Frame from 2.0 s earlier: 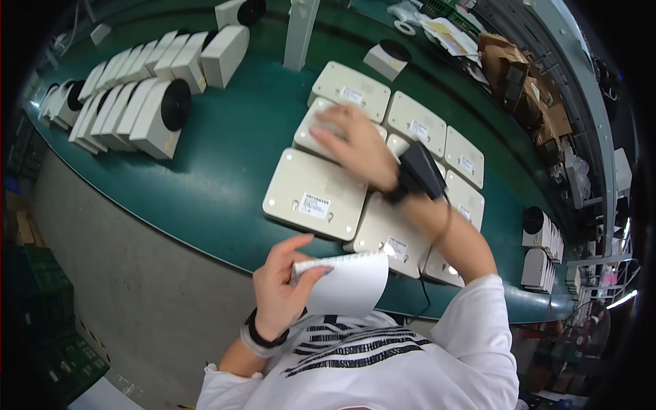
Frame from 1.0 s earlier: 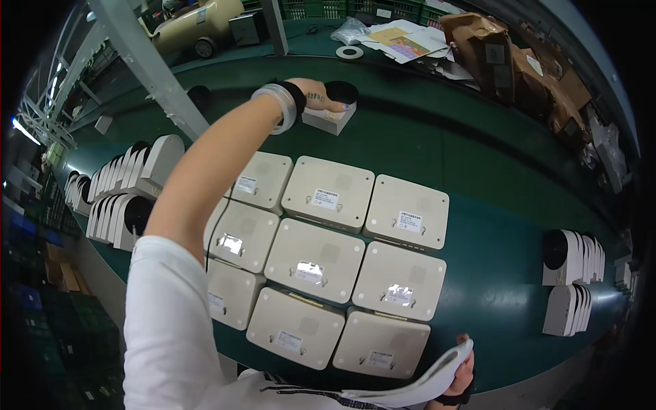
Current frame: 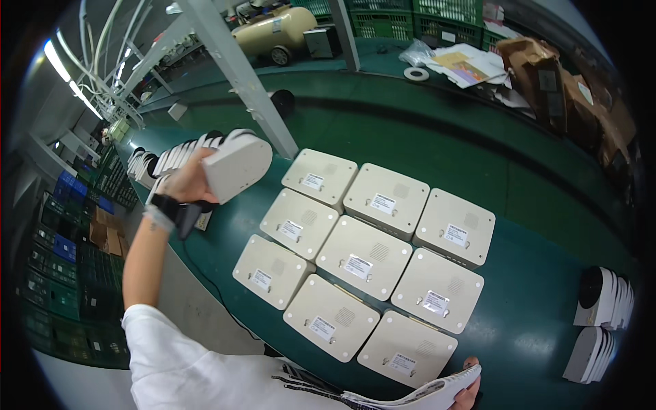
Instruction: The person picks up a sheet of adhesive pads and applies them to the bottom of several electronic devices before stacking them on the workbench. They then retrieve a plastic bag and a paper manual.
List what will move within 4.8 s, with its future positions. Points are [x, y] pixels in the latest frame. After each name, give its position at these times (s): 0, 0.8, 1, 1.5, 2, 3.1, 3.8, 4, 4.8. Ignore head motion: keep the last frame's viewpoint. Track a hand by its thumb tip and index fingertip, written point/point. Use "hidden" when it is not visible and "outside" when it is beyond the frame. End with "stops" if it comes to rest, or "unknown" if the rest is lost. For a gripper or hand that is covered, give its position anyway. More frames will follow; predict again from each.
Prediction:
white sheet of adhesive pads: [425, 393] [416, 390] [423, 389] [453, 404] [422, 390] [359, 386] outside outside [361, 404]
white device with black disc: [237, 167] [238, 154] stops
white device with black disc: [281, 104] [281, 104] [281, 104] [284, 111] [218, 94] [254, 150] stops
left hand: [212, 149]/[232, 162] [228, 129]/[231, 127] [250, 108]/[250, 106] [269, 111]/[262, 101] [215, 96]/[205, 107] [315, 366]/[335, 332] [351, 403]/[364, 392] [349, 402]/[362, 389] [371, 380]/[376, 373]
right hand: [459, 393]/[461, 360] [447, 395]/[456, 365] [449, 399]/[456, 370] outside/[453, 394] [447, 401]/[455, 378] [388, 401]/[406, 371] unknown

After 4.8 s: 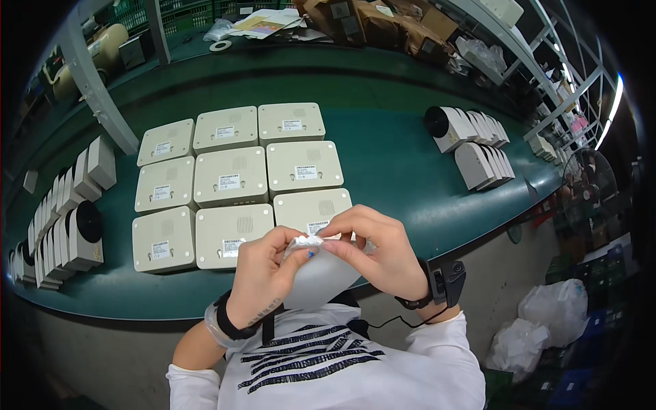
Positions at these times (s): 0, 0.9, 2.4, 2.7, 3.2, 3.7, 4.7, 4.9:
white sheet of adhesive pads: [320, 274] [288, 221] [279, 225] [283, 223] [284, 223] [284, 223] [274, 225] [271, 222]
left hand: [307, 252]/[305, 243] [278, 203]/[281, 191] [276, 188]/[277, 187] [274, 192]/[275, 187] [277, 192]/[278, 187] [277, 191]/[279, 185] [274, 185]/[274, 186] [272, 180]/[271, 182]
right hand: [336, 249]/[331, 235] [329, 131]/[332, 134] [284, 175]/[286, 172] [314, 120]/[315, 120] [321, 109]/[322, 112] [320, 109]/[327, 106] [278, 175]/[276, 169] [273, 168]/[274, 164]

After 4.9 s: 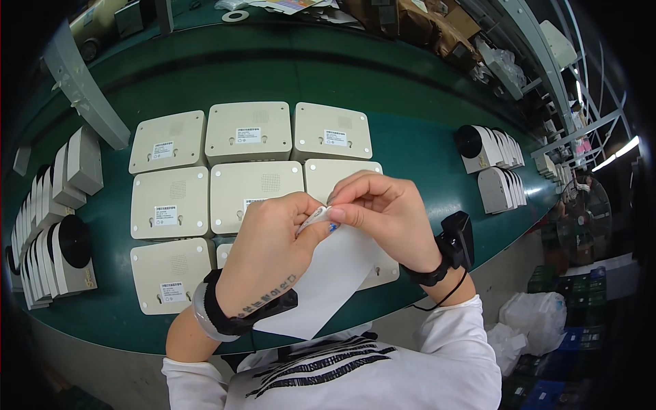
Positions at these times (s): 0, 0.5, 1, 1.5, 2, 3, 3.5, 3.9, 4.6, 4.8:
white sheet of adhesive pads: [326, 277] [329, 269] [328, 270] [327, 270] [313, 255] [355, 300] [365, 314] [364, 301] [360, 288] [362, 289]
left hand: [325, 223]/[321, 221] [321, 226]/[320, 220] [328, 226]/[324, 220] [317, 222]/[315, 217] [301, 207]/[291, 201] [342, 294]/[338, 269] [351, 302]/[354, 277] [350, 303]/[352, 277] [348, 294]/[348, 269] [347, 291]/[347, 268]
right hand: [331, 211]/[330, 204] [304, 107]/[308, 110] [306, 106]/[311, 108] [307, 104]/[320, 91] [355, 230]/[362, 191] [398, 250]/[387, 234] [352, 147]/[351, 145] [291, 137]/[294, 135] [285, 137]/[295, 126] [288, 139]/[298, 123]

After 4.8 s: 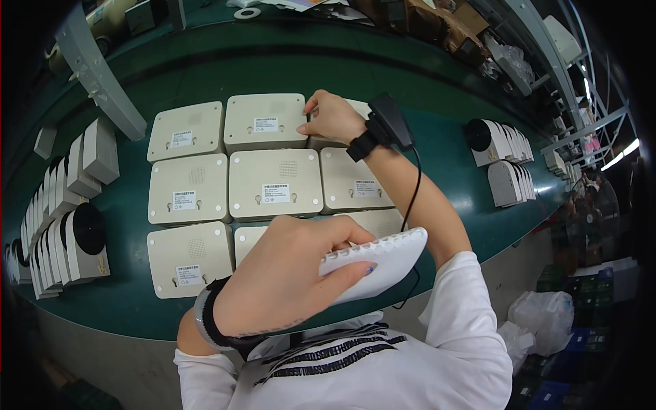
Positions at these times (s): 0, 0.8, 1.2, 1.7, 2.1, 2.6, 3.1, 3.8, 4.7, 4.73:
white sheet of adhesive pads: [377, 266] [349, 253] [348, 255] [342, 251] [340, 247] [342, 254] [275, 266] hidden [265, 257] [264, 257]
left hand: [363, 268]/[363, 247] [343, 229]/[336, 213] [341, 240]/[335, 222] [338, 234]/[333, 217] [336, 227]/[331, 211] [334, 224]/[326, 215] [246, 231]/[243, 221] unknown
right hand: [304, 130]/[313, 114] [383, 196]/[382, 187] [304, 94]/[307, 93] [300, 98]/[306, 98] [307, 95]/[315, 91] [372, 197]/[367, 187] [281, 198]/[281, 191] [241, 132]/[247, 132] [263, 183]/[263, 179] [262, 185]/[263, 179]

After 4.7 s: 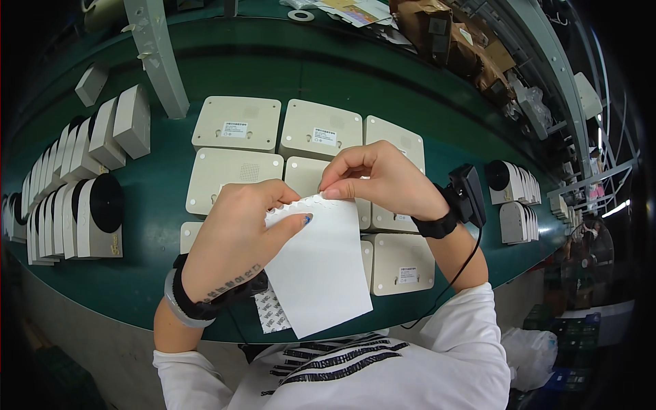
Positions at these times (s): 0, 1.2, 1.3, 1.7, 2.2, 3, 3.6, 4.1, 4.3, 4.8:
white sheet of adhesive pads: [320, 266] [313, 257] [313, 257] [315, 260] [316, 264] [313, 268] [312, 268] [316, 273] [316, 273] [309, 257]
left hand: [301, 219]/[294, 210] [295, 213]/[287, 201] [294, 214]/[287, 201] [297, 212]/[289, 202] [298, 212]/[288, 203] [301, 234]/[293, 221] [300, 231]/[293, 216] [304, 227]/[296, 215] [304, 225]/[295, 215] [293, 214]/[282, 209]
right hand: [328, 196]/[327, 190] [299, 104]/[303, 107] [299, 104]/[304, 107] [296, 103]/[306, 94] [319, 191]/[317, 186] [272, 140]/[277, 140] [273, 137]/[279, 130] [316, 206]/[317, 203] [315, 209]/[317, 203] [280, 100]/[282, 98]

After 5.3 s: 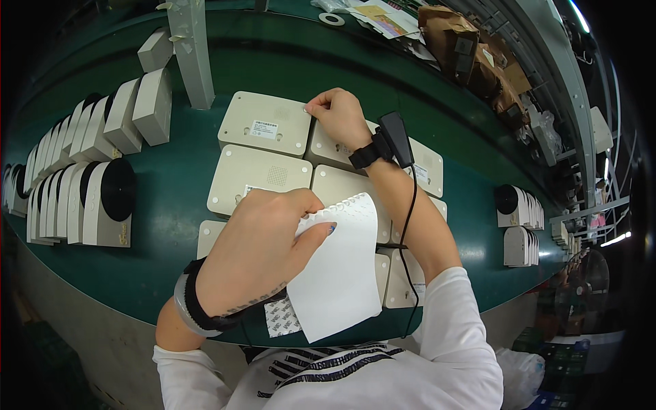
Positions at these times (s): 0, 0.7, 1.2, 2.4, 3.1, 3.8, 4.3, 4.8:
white sheet of adhesive pads: [336, 269] [339, 266] [341, 284] [324, 291] [321, 289] [300, 292] [301, 286] [335, 273]
left hand: [325, 227]/[314, 218] [323, 226]/[312, 217] [313, 231]/[302, 222] [324, 276]/[301, 269] [321, 265]/[302, 257] [302, 240]/[283, 237] [308, 247]/[281, 241] [299, 290]/[291, 271]
right hand: [306, 108]/[312, 111] [301, 109]/[313, 97] [331, 220]/[333, 207] [248, 95]/[250, 99] [251, 93]/[259, 89] [310, 233]/[311, 219] [300, 128]/[302, 126] [238, 128]/[244, 131]

